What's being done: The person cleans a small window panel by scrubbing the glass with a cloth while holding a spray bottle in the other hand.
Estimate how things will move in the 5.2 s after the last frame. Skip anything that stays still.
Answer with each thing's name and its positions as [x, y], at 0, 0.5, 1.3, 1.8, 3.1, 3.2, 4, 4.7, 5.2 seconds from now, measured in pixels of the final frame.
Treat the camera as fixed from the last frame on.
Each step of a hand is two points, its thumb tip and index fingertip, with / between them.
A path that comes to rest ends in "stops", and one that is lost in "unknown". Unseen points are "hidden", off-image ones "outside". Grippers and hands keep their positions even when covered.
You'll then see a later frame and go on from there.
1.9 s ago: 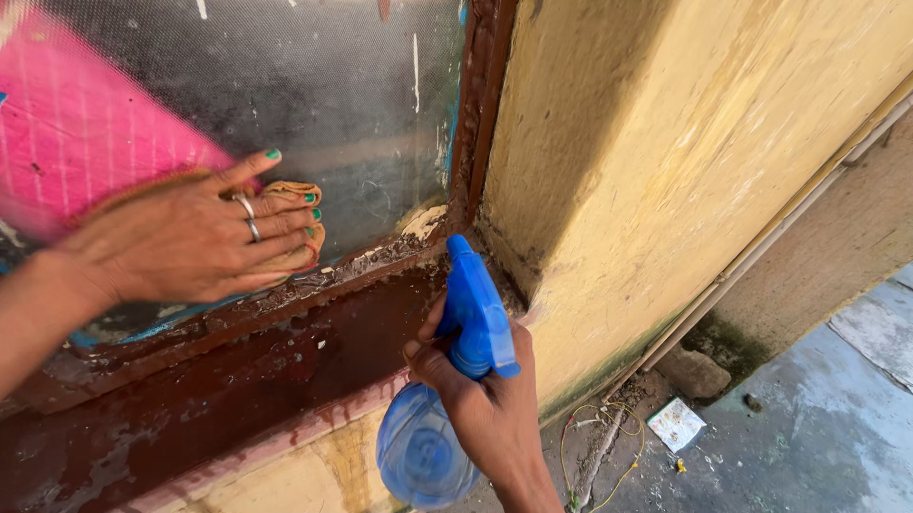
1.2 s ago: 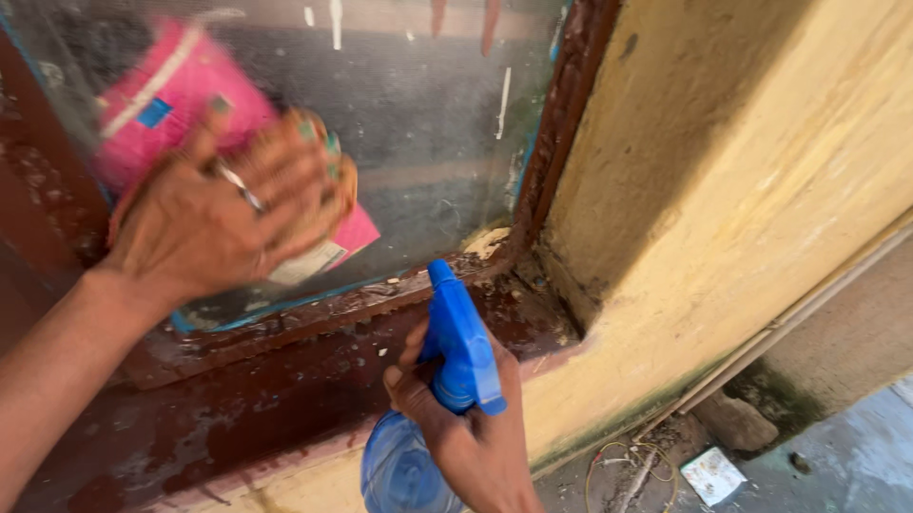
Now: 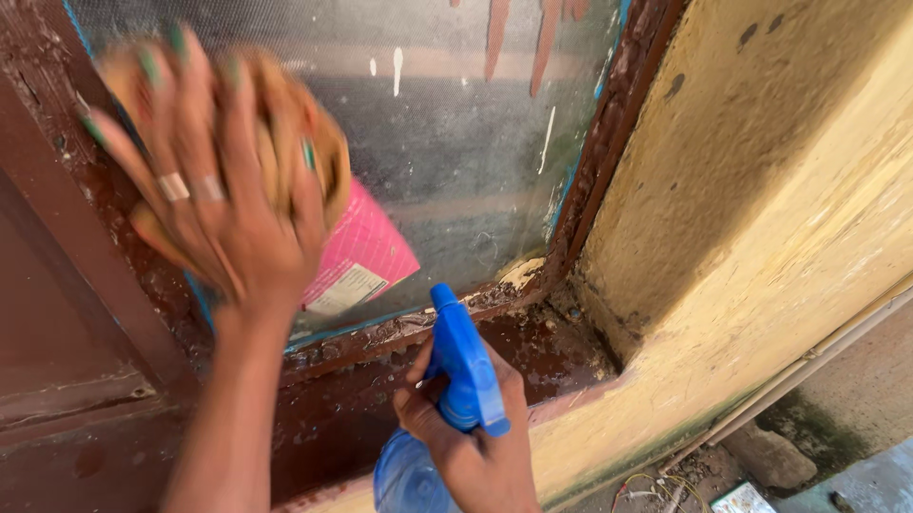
tan cleaning cloth: [235, 157] [221, 179] [171, 67] [214, 143] [309, 84] [331, 122] [391, 227] [406, 210] [440, 166]
blue spray bottle: [448, 413] [413, 412] [386, 469] [382, 490] [475, 386] [485, 395] [534, 371] [572, 352] [557, 355]
left hand: [295, 150]/[238, 68] [290, 166]/[234, 103] [233, 31]/outside [292, 122]/[253, 28] [373, 77]/outside [394, 122]/[370, 50] [443, 230]/[435, 175] [456, 201]/[438, 151] [494, 177]/[496, 117]
right hand: [404, 399]/[420, 379] [365, 405]/[381, 372] [332, 467]/[352, 436] [320, 485]/[346, 445] [413, 374]/[438, 342] [423, 380]/[445, 353] [483, 362]/[498, 321] [524, 336]/[542, 301] [505, 343]/[520, 318]

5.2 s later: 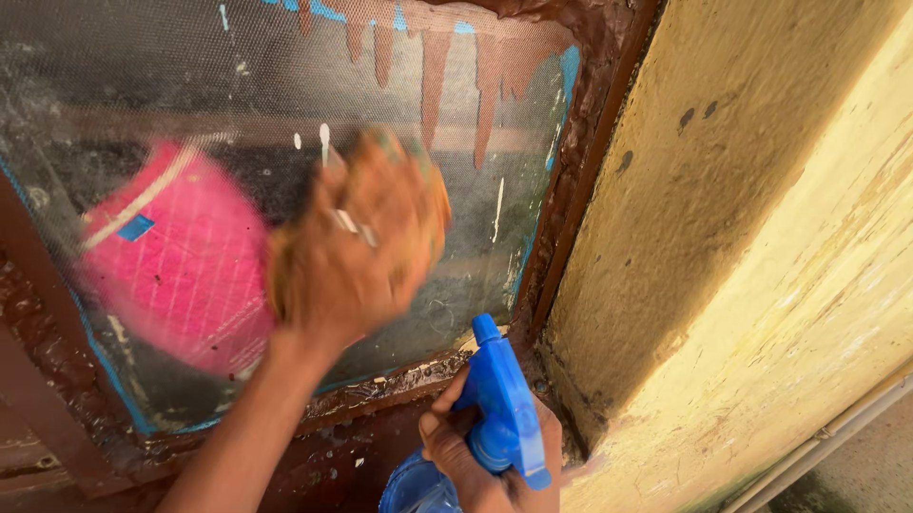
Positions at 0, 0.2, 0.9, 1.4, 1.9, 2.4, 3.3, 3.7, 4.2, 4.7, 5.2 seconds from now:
tan cleaning cloth: [364, 228] [380, 289] [407, 242] [442, 281] [480, 181] [509, 107] [478, 238] [414, 175] [356, 140] [285, 100] [205, 141]
blue spray bottle: [482, 437] [494, 433] [551, 401] [556, 392] [568, 390] [584, 385] [586, 373] [546, 381] [516, 385] [495, 392] [459, 401]
left hand: [423, 239]/[423, 178] [432, 311]/[446, 261] [454, 255]/[457, 213] [490, 291]/[499, 242] [537, 187]/[536, 129] [571, 106]/[562, 41] [519, 257]/[540, 219] [470, 190]/[471, 139] [420, 162]/[409, 114] [352, 158]/[352, 97] [276, 187]/[278, 146]
right hand: [425, 421]/[445, 393] [438, 410]/[455, 389] [503, 377]/[523, 365] [511, 365]/[535, 352] [522, 364]/[543, 343] [538, 362]/[555, 340] [542, 349]/[558, 333] [499, 365]/[521, 348] [471, 377]/[488, 333] [453, 387]/[472, 367] [414, 400]/[430, 372]

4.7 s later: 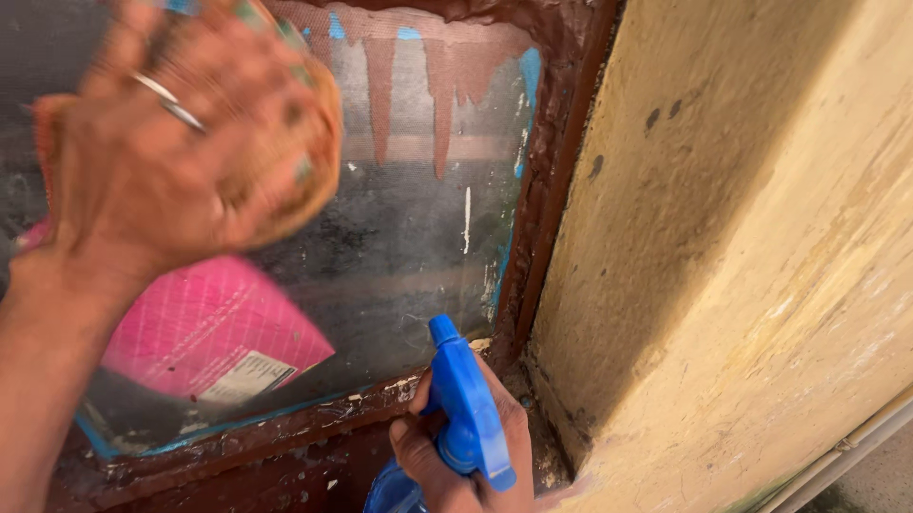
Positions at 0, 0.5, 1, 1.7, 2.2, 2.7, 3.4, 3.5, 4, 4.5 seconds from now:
tan cleaning cloth: [214, 128] [124, 175] [23, 247] outside [70, 228] [204, 285] [241, 248] [220, 138] [306, 252] [378, 266]
blue spray bottle: [451, 439] [406, 452] [340, 477] [313, 494] [322, 470] [359, 454] [434, 445] [448, 448] [472, 438] [501, 429]
left hand: [294, 186]/[292, 121] [209, 220]/[207, 177] [103, 264]/[84, 187] outside [150, 204]/[123, 127] [277, 293]/[273, 231] [318, 248]/[300, 178] [289, 141]/[255, 60] [377, 280]/[385, 207] [438, 293]/[449, 230]
right hand: [404, 433]/[426, 410] [355, 450]/[375, 417] [281, 471]/[302, 433] [240, 504]/[272, 431] [256, 468]/[289, 438] [302, 450]/[320, 410] [381, 439]/[402, 401] [389, 433]/[413, 405] [420, 433]/[437, 398] [452, 421]/[471, 388]

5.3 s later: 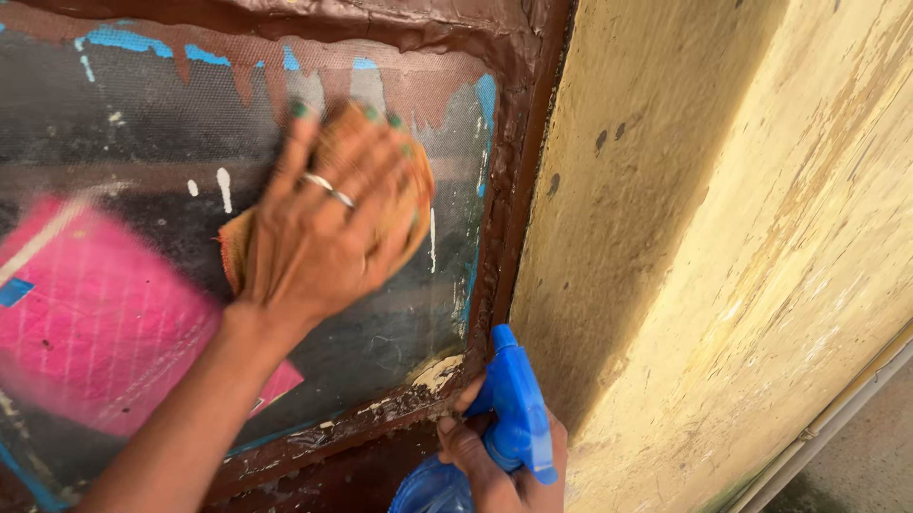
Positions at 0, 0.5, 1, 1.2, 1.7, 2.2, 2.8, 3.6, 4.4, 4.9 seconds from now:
tan cleaning cloth: [342, 207] [383, 248] [421, 283] [413, 192] [382, 227] [346, 256] [289, 272] [54, 149] outside outside
blue spray bottle: [494, 439] [512, 430] [523, 438] [536, 440] [516, 438] [497, 448] [453, 459] [409, 484] outside outside
left hand: [426, 240]/[419, 183] [450, 278]/[464, 225] [476, 306]/[489, 264] [483, 226]/[483, 167] [448, 277]/[460, 225] [418, 278]/[427, 232] [361, 315]/[372, 268] [134, 178]/[104, 162] outside [20, 192]/[22, 137]
right hand: [449, 419]/[468, 393] [465, 413]/[480, 375] [480, 421]/[493, 395] [496, 426]/[504, 407] [472, 423]/[484, 404] [453, 438]/[463, 417] [402, 460]/[416, 427] [360, 496]/[378, 467] outside/[270, 494] outside/[267, 502]

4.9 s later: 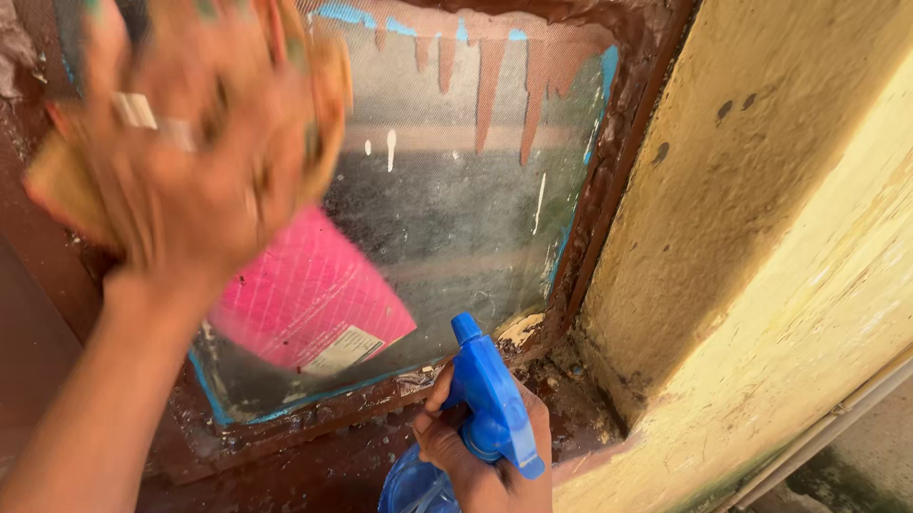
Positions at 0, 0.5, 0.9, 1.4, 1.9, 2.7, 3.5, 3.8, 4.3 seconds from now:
tan cleaning cloth: [200, 125] [313, 265] [385, 237] [437, 146] [483, 191] [517, 210] [472, 253] [455, 162] [377, 181]
blue spray bottle: [472, 432] [489, 426] [516, 422] [557, 407] [603, 386] [615, 379] [625, 374] [607, 376] [589, 383]
left hand: [286, 139]/[289, 95] [377, 289]/[414, 258] [447, 245]/[470, 218] [512, 163]/[504, 138] [535, 229]/[560, 209] [571, 231]/[585, 222] [497, 279]/[534, 283] [504, 201]/[527, 175] [404, 208]/[436, 193]
right hand: [424, 427]/[439, 399] [441, 419]/[456, 399] [468, 413]/[482, 392] [517, 396]/[528, 376] [568, 369]/[575, 352] [582, 365]/[588, 351] [594, 359]/[600, 344] [574, 363]/[582, 346] [549, 378]/[560, 354]

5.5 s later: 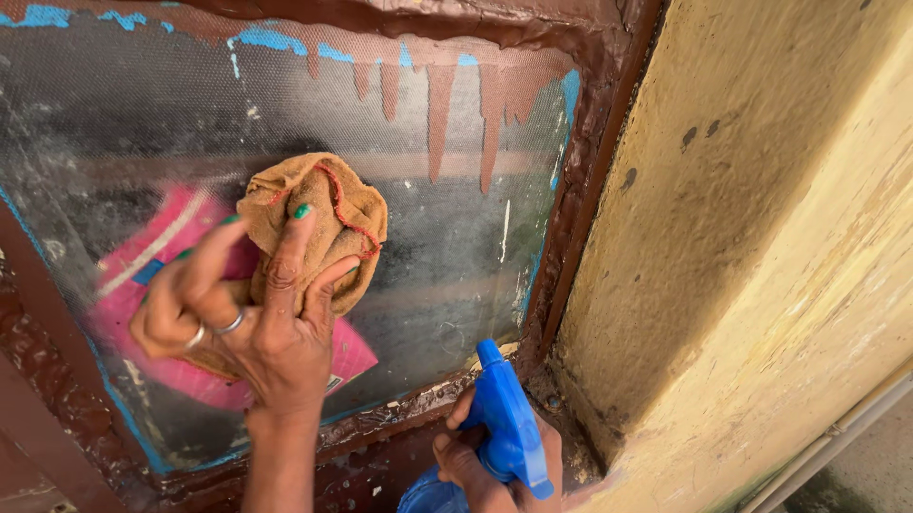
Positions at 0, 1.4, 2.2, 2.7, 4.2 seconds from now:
tan cleaning cloth: [292, 256] [68, 208] [116, 282] [192, 256] [138, 178]
blue spray bottle: [492, 447] [357, 461] [395, 421] [419, 410] [438, 432]
left hand: [337, 265]/[304, 222] [129, 201]/[72, 135] [165, 241]/[92, 186] [249, 223]/[206, 186] [209, 153]/[136, 94]
right hand: [441, 437]/[459, 413] [294, 453]/[314, 415] [339, 421]/[354, 387] [363, 403]/[382, 379] [385, 432]/[394, 404]

